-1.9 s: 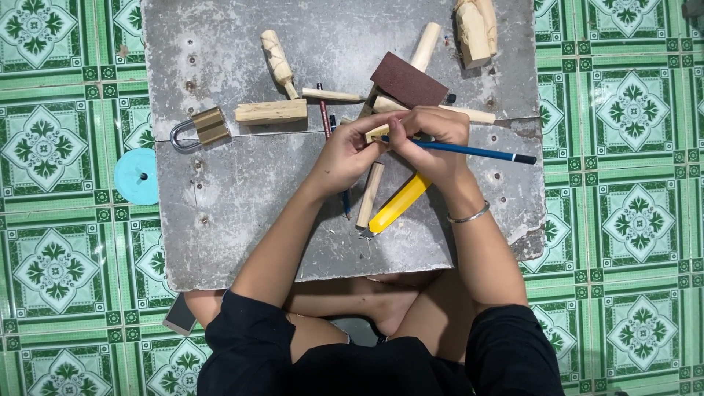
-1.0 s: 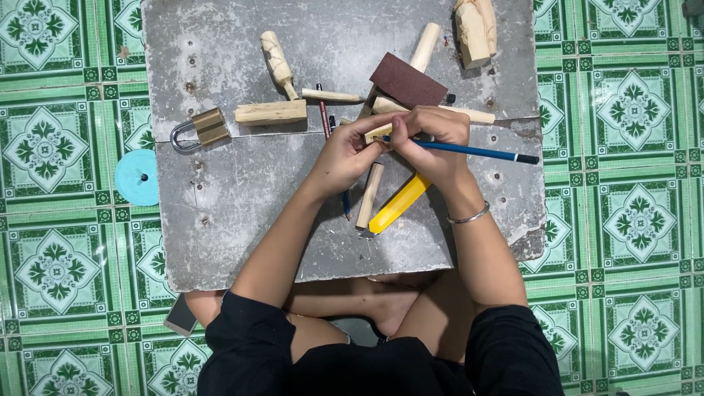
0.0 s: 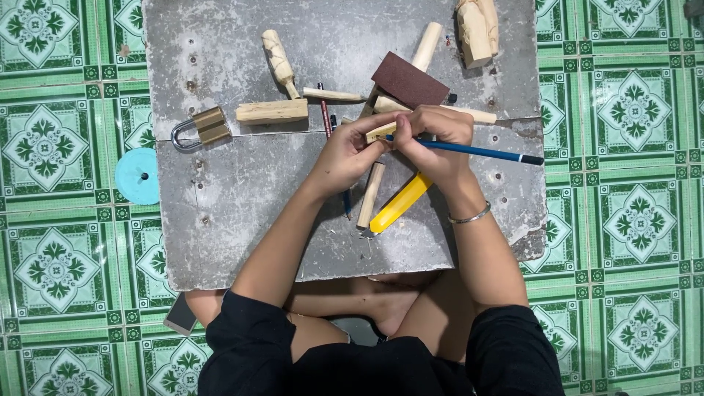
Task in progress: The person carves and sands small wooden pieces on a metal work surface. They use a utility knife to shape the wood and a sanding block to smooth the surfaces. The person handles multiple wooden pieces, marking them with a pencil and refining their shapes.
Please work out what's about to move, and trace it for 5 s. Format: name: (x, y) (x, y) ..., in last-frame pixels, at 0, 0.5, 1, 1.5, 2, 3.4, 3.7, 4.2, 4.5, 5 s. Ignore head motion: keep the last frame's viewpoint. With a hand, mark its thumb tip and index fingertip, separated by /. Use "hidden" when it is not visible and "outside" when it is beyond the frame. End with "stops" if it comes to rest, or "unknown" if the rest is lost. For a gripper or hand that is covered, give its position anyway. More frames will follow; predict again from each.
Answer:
thin tapered wooden stick: (386, 130) (388, 130) (398, 127) (405, 127) (386, 132) (396, 124) (390, 121) (342, 88) (348, 101) (352, 104)
blue pencil with black end: (464, 148) (466, 148) (479, 141) (505, 137) (474, 159) (461, 76) (452, 91) (447, 97) stops
yellow utility knife: (401, 201) (401, 201) (401, 201) (401, 201) (401, 201) (401, 201) (401, 201) (398, 204) (398, 211) (432, 135)
left hand: (387, 141)/(402, 104) (388, 142)/(402, 106) (395, 140)/(408, 107) (400, 144)/(412, 118) (387, 140)/(400, 109) (394, 138)/(396, 120) (384, 133)/(383, 118) (336, 99)/(332, 88) (347, 106)/(342, 96) (347, 100)/(359, 89)
right hand: (391, 116)/(405, 143) (392, 116)/(407, 145) (416, 102)/(420, 139) (494, 70)/(494, 65) (394, 114)/(413, 147) (457, 88)/(463, 89) (453, 99)/(458, 87) (407, 209)/(391, 197) (400, 221)/(398, 217) (429, 138)/(412, 101)

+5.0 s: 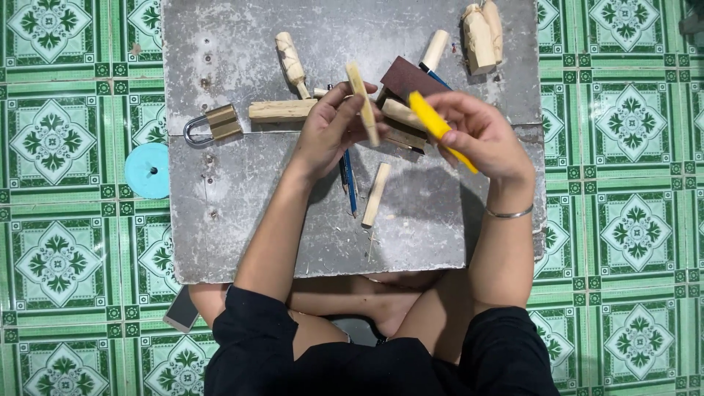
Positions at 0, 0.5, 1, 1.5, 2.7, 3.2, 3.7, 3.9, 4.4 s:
thin tapered wooden stick: (363, 103) (352, 91) (365, 91) (367, 93) (364, 96) (367, 98) (363, 108) (362, 107) (369, 103)
yellow utility knife: (442, 132) (397, 131) (401, 129) (404, 123) (411, 120) (409, 112) (414, 118) (408, 121) (415, 119)
left hand: (359, 99)/(370, 89) (337, 83)/(370, 62) (381, 132)/(369, 73) (386, 128)/(378, 67) (389, 127)/(376, 67) (388, 123)/(383, 83) (353, 99)/(382, 81) (355, 102)/(384, 79) (400, 128)/(388, 54)
right hand: (437, 138)/(421, 102) (377, 145)/(375, 114) (383, 136)/(384, 110) (389, 131)/(391, 106) (393, 128)/(397, 98) (397, 120)/(402, 93) (396, 124)/(403, 99) (391, 129)/(395, 105) (399, 126)/(402, 103)

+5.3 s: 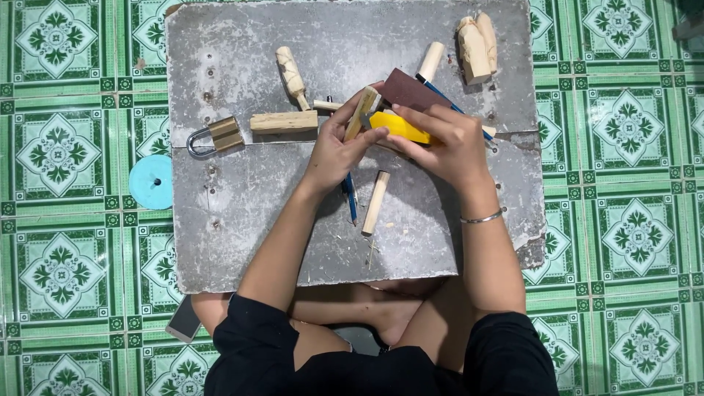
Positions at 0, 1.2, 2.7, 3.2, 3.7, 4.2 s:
yellow utility knife: (404, 129) (407, 126) (408, 128) (410, 125) (408, 130) (416, 121)
left hand: (390, 132)/(381, 80) (348, 108)/(364, 83) (390, 145)/(382, 79) (386, 134)/(385, 84) (348, 105)/(366, 77) (393, 142)/(383, 83)
right hand: (392, 136)/(396, 111) (389, 132)/(396, 107) (391, 134)/(395, 106) (395, 131)/(403, 107) (391, 137)/(398, 114) (401, 128)/(409, 103)

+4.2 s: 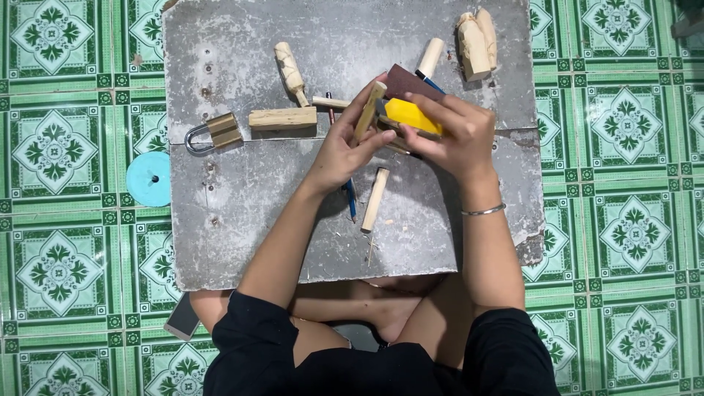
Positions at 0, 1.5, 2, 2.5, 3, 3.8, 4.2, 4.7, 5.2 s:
thin tapered wooden stick: (368, 111) (363, 108) (353, 114) (353, 114) (389, 97) (413, 108) (398, 89) (358, 67) (361, 78)
yellow utility knife: (416, 117) (406, 127) (435, 94) (472, 79) (457, 84) (472, 96) stops
sanding block of maroon sandpaper around wood: (410, 86) (410, 86) (410, 86) (410, 86) (410, 86) (410, 86) (410, 86) (412, 101) (410, 106)
left hand: (393, 138)/(383, 78) (391, 130)/(374, 71) (373, 112)/(376, 86) (332, 91)/(371, 72) (364, 106)/(362, 89) (394, 133)/(405, 113) (386, 125)/(391, 104) (358, 104)/(358, 87) (353, 105)/(357, 90)
right hand: (401, 124)/(408, 99) (392, 131)/(396, 108) (420, 98)/(436, 74) (466, 84)/(475, 66) (460, 92)/(460, 78) (428, 92)/(421, 92) (424, 109)/(431, 68) (411, 131)/(420, 81) (404, 123)/(420, 79)

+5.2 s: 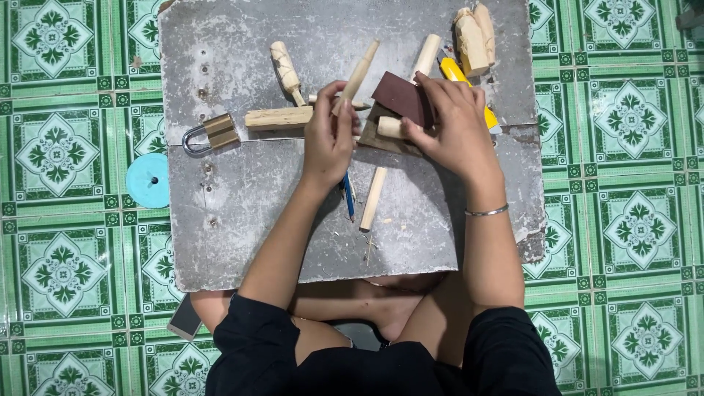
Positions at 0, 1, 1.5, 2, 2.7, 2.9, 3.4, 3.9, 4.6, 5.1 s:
thin tapered wooden stick: (357, 77) (378, 89) (340, 60) (325, 55) (308, 49) (313, 50) (300, 46) (323, 53) (325, 57) (319, 53)
sanding block of maroon sandpaper around wood: (403, 106) (406, 108) (396, 110) (392, 109) (392, 116) (389, 117) (389, 114) (396, 107) (389, 110) (385, 113)
left hand: (349, 105)/(353, 89) (367, 116)/(369, 97) (328, 95)/(334, 75) (323, 91)/(323, 72) (308, 88)/(305, 67) (313, 90)/(311, 70) (301, 86)/(297, 65) (322, 92)/(321, 71) (318, 91)/(320, 70) (314, 89)/(315, 69)
right hand: (401, 122)/(417, 77) (402, 128)/(421, 72) (392, 134)/(407, 89) (396, 114)/(396, 79) (398, 134)/(396, 82) (393, 137)/(391, 90) (401, 111)/(393, 90) (392, 119)/(398, 93) (381, 132)/(392, 91) (378, 133)/(379, 104)

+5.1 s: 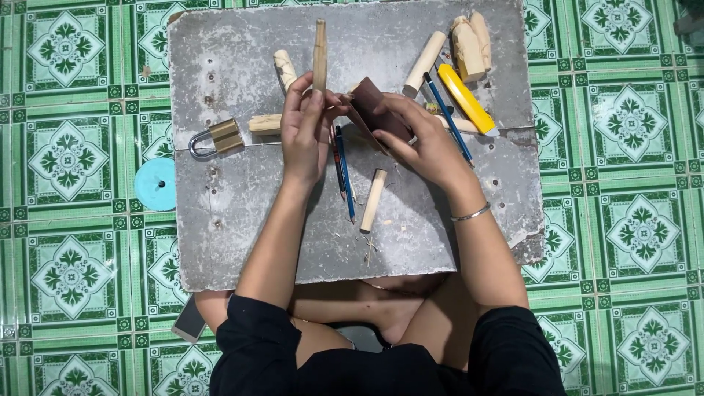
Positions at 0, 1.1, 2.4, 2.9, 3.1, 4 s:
thin tapered wooden stick: (319, 59) (355, 93) (363, 72) (361, 97) (363, 90) (379, 72)
sanding block of maroon sandpaper around wood: (380, 112) (386, 99) (374, 107) (409, 82) (449, 71) (388, 106)
left hand: (315, 94)/(316, 74) (346, 108)/(357, 84) (333, 104)/(356, 81) (343, 106)/(361, 88) stops
right hand: (377, 135)/(377, 108) (384, 126)/(401, 81) (371, 134)/(386, 89) (403, 106)/(427, 65) (432, 92)/(475, 58) (389, 127)/(401, 90)

